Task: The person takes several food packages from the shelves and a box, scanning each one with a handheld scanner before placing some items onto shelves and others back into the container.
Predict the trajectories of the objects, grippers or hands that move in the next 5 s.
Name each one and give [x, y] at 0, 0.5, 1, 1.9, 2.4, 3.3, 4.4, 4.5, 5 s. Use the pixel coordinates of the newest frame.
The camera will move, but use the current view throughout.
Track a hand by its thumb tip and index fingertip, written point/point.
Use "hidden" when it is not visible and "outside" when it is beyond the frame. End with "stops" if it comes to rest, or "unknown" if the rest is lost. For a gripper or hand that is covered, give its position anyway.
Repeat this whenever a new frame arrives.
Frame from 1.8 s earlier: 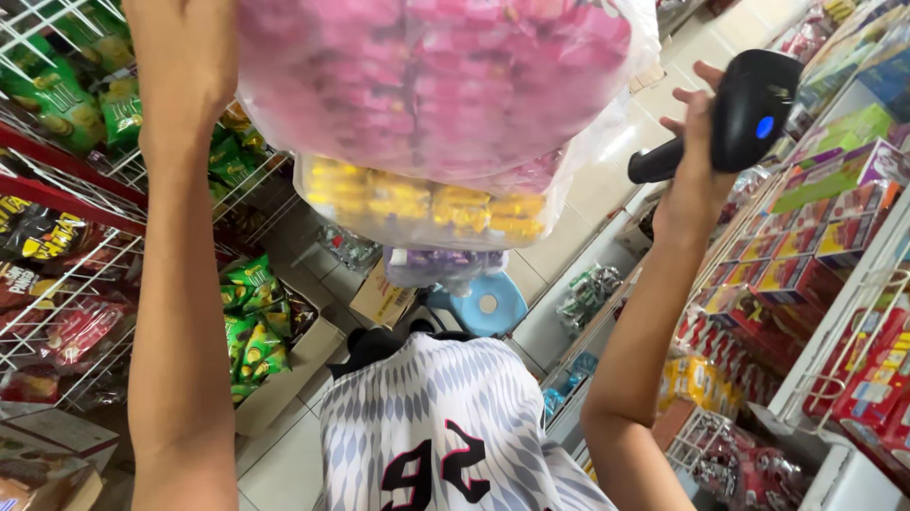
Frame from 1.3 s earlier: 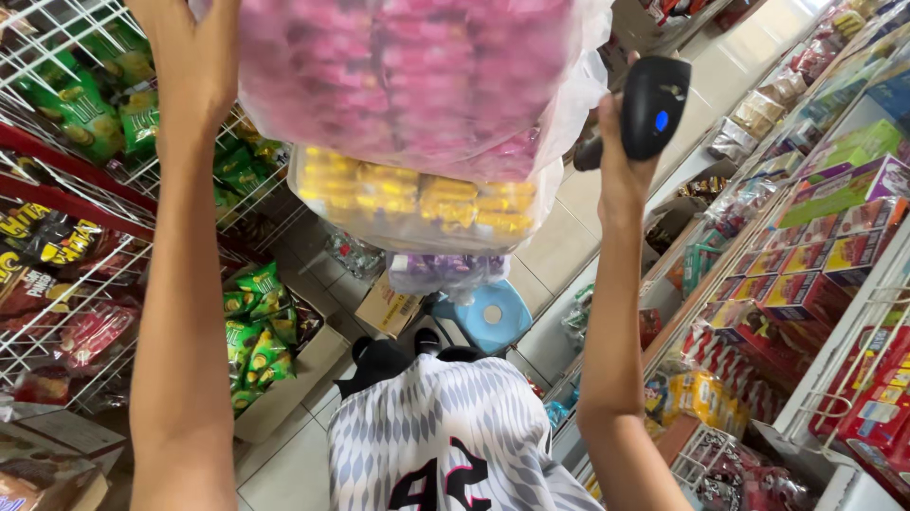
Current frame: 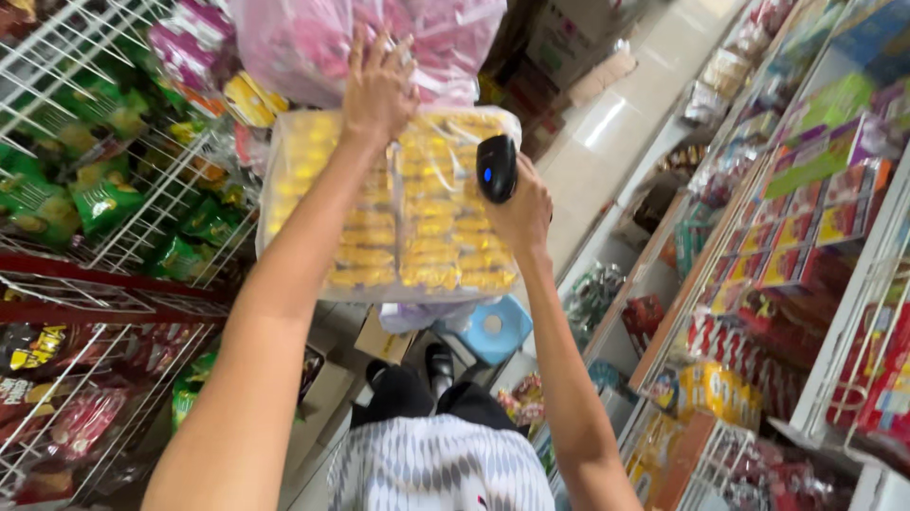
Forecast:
black handheld barcode scanner: [495, 168] [545, 221] [594, 216] [634, 135] [663, 112] [469, 124] hidden hidden hidden
plastic bag of pink snack packs: [370, 40] hidden hidden [457, 42] [446, 21] [364, 31] outside outside outside
bagged bundle of yellow snack packs: [391, 203] [376, 216] [370, 242] [361, 280] stops
right hand: [474, 177]/[495, 154] [511, 205]/[532, 205] [565, 209]/[569, 206] [616, 143]/[614, 151] [640, 123]/[635, 124] [454, 108]/[448, 101] [451, 45]/[434, 51] [455, 45]/[438, 55] [489, 37]/[475, 51]

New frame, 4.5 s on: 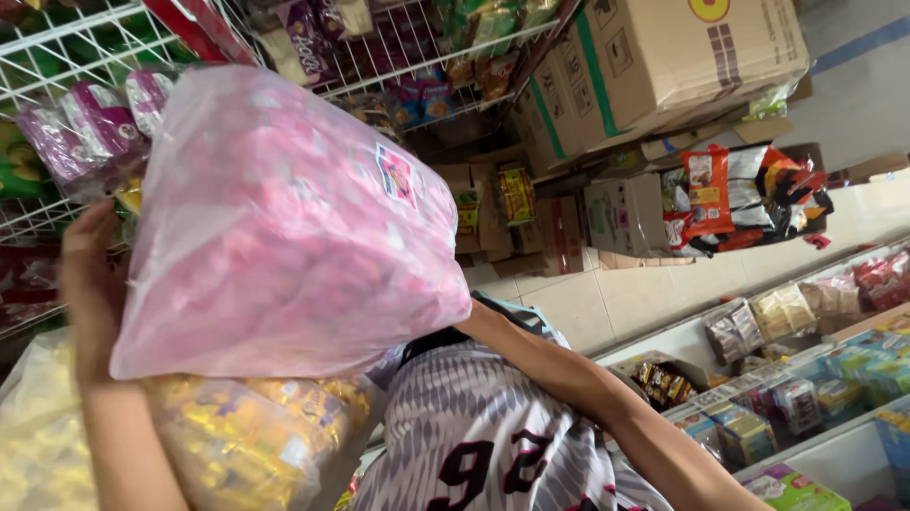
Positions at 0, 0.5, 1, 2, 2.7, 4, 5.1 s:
black handheld barcode scanner: hidden hidden hidden hidden [555, 275] [478, 362] [310, 332]
plastic bag of pink snack packs: [291, 230] [361, 235] [464, 226] [524, 240] [526, 191] [511, 244] [511, 244]
bagged bundle of yellow snack packs: [185, 440] [185, 440] [185, 440] [185, 440] [185, 440] [185, 440] [174, 413]
left hand: [84, 240]/[126, 206] [278, 268]/[240, 209] [401, 238]/[370, 183] [506, 177]/[478, 185] [506, 176]/[493, 151] [453, 384]/[453, 362] outside/[86, 482]
right hand: [405, 276]/[391, 263] [462, 271]/[448, 264] [536, 274]/[525, 270] [550, 276]/[541, 281] [568, 245]/[561, 253] [473, 363]/[471, 367] [287, 376]/[305, 340]

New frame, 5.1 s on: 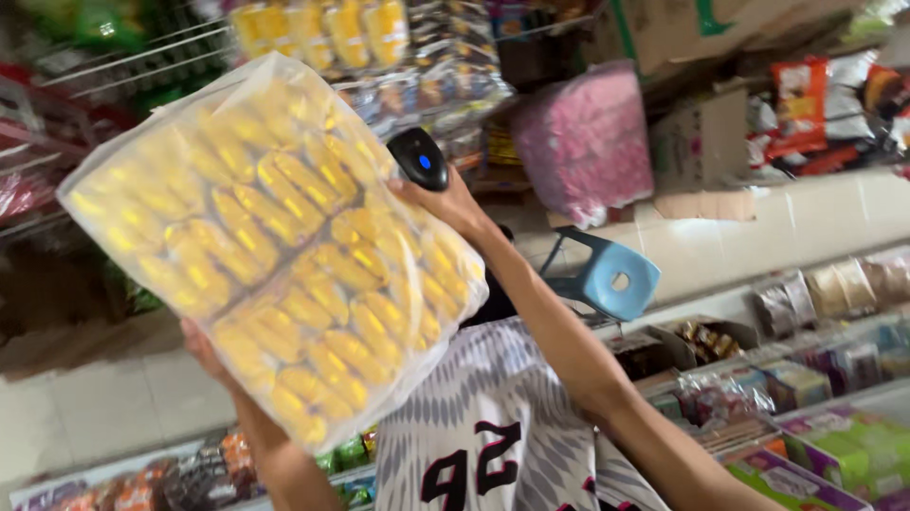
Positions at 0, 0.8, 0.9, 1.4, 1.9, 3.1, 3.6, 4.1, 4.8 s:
black handheld barcode scanner: [418, 158] [753, 40] [739, 29] [735, 56] [619, 129] [460, 201] [476, 191] [473, 186] [450, 250]
bagged bundle of yellow snack packs: [270, 248] [578, 97] [581, 91] [591, 60] [604, 47] stops
plastic bag of purple snack packs: [409, 194] [409, 194] [409, 194] [409, 194] [409, 194] [379, 263] [378, 207] [368, 223] [367, 216]
left hand: [210, 314]/[202, 275] [553, 49]/[547, 48] [544, 54]/[550, 58] [573, 23]/[531, 26] [574, 108]/[536, 86] [314, 316]/[314, 313] [321, 241]/[281, 241] [331, 285]/[286, 279] [387, 304]/[351, 283]
right hand: [398, 190]/[407, 175] [731, 45]/[723, 56] [714, 39]/[709, 52] [704, 62]/[724, 58] [626, 136]/[637, 89] [442, 223]/[450, 216] [452, 211]/[463, 196] [449, 217]/[462, 199] [438, 279]/[435, 271]

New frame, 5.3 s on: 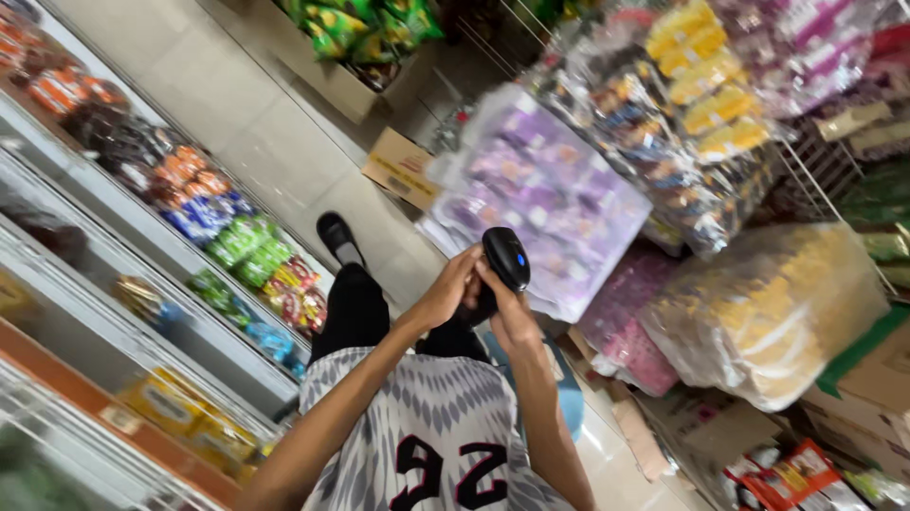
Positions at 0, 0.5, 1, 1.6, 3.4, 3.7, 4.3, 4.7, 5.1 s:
black handheld barcode scanner: [503, 263] [372, 114] [384, 87] [393, 101] [282, 186] [282, 271] [399, 434] [717, 479] [788, 314]
open cardboard box of chip bags: [363, 35] [363, 35] [363, 35] [354, 15] [273, 39] [280, 93] [389, 184] [630, 207] [671, 128]
left hand: [477, 251]/[488, 262] [246, 64]/[264, 68] [293, 66]/[303, 73] outside outside outside outside outside outside
right hand: [483, 269]/[480, 273] [352, 117]/[356, 134] [382, 76]/[380, 86] [385, 88]/[383, 89] [251, 161]/[281, 171] [250, 243]/[273, 250] [353, 405]/[393, 408] [641, 444]/[693, 451] [724, 314]/[761, 321]

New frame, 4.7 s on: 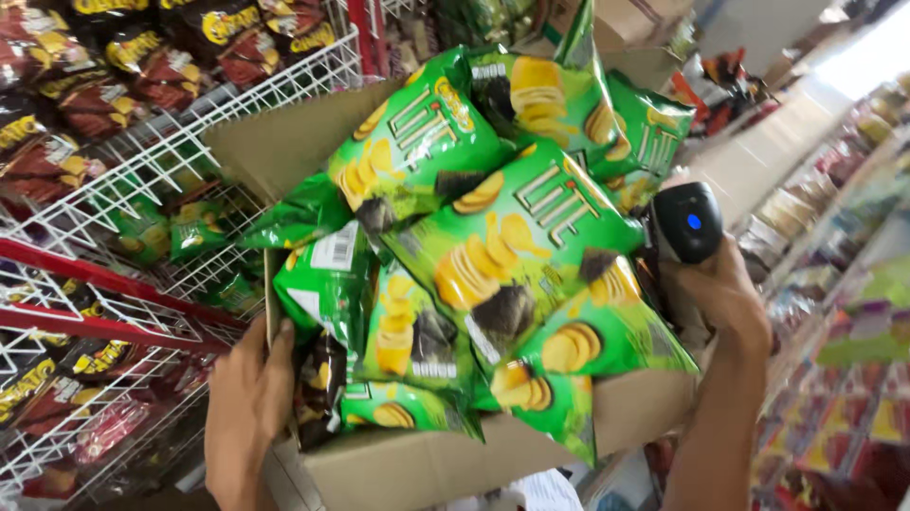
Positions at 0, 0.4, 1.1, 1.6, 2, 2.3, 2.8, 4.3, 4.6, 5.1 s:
black handheld barcode scanner: [688, 221] [554, 143] [528, 129] [573, 173] [568, 244] [606, 213] [548, 404] outside outside outside
open cardboard box of chip bags: [469, 277] [408, 230] [395, 225] [441, 272] stops
green Chitato Lite chip bag: [509, 248] [509, 248] [509, 248] [509, 248] [385, 146] [403, 152] [426, 122] [263, 480] outside [215, 494]
left hand: [280, 329]/[283, 327] [262, 300]/[255, 299] [260, 298]/[240, 303] [461, 197]/[402, 145] [446, 185]/[404, 136] [393, 200]/[379, 163] [302, 286]/[279, 271] outside outside outside
right hand: [662, 273]/[666, 234] [553, 186]/[559, 159] [522, 165]/[520, 144] [549, 191]/[566, 195] [543, 265]/[555, 241] [560, 244]/[553, 233] [497, 413]/[495, 396] outside outside outside

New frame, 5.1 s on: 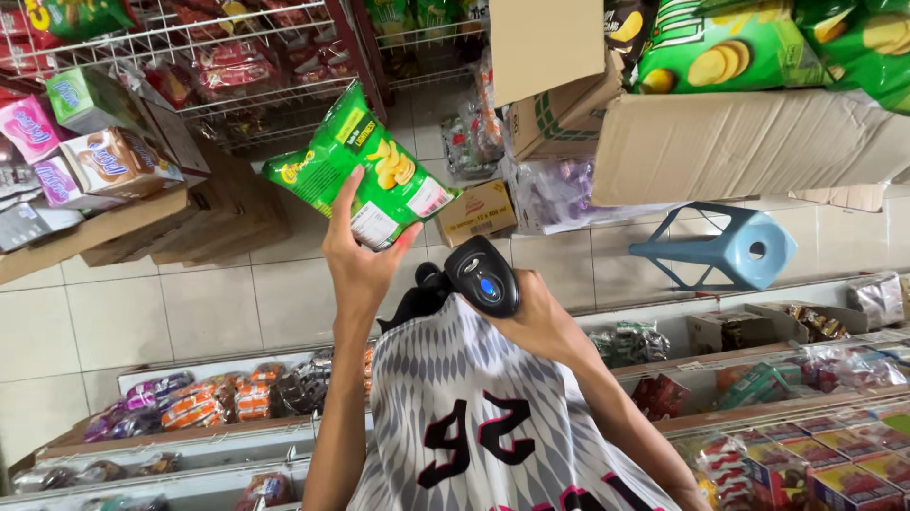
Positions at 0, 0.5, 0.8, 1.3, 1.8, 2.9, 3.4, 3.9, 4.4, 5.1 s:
black handheld barcode scanner: [482, 275] [490, 210] [466, 154] [441, 28] [467, 27] [414, 18] [455, 22] outside [485, 4] [487, 40]
green Chitato Lite chip bag: [363, 173] [363, 91] outside outside outside outside outside outside outside outside
left hand: [418, 228]/[357, 172] [424, 159]/[361, 94] [403, 70]/outside [341, 22]/outside [347, 7]/outside outside outside outside outside outside
right hand: [474, 305]/[498, 291] [475, 233]/[495, 203] [448, 173]/[468, 168] [402, 19]/[427, 20] [405, 10]/[440, 6] [404, 26]/outside [443, 26]/[463, 17] outside outside/[474, 4] [463, 24]/[481, 47]

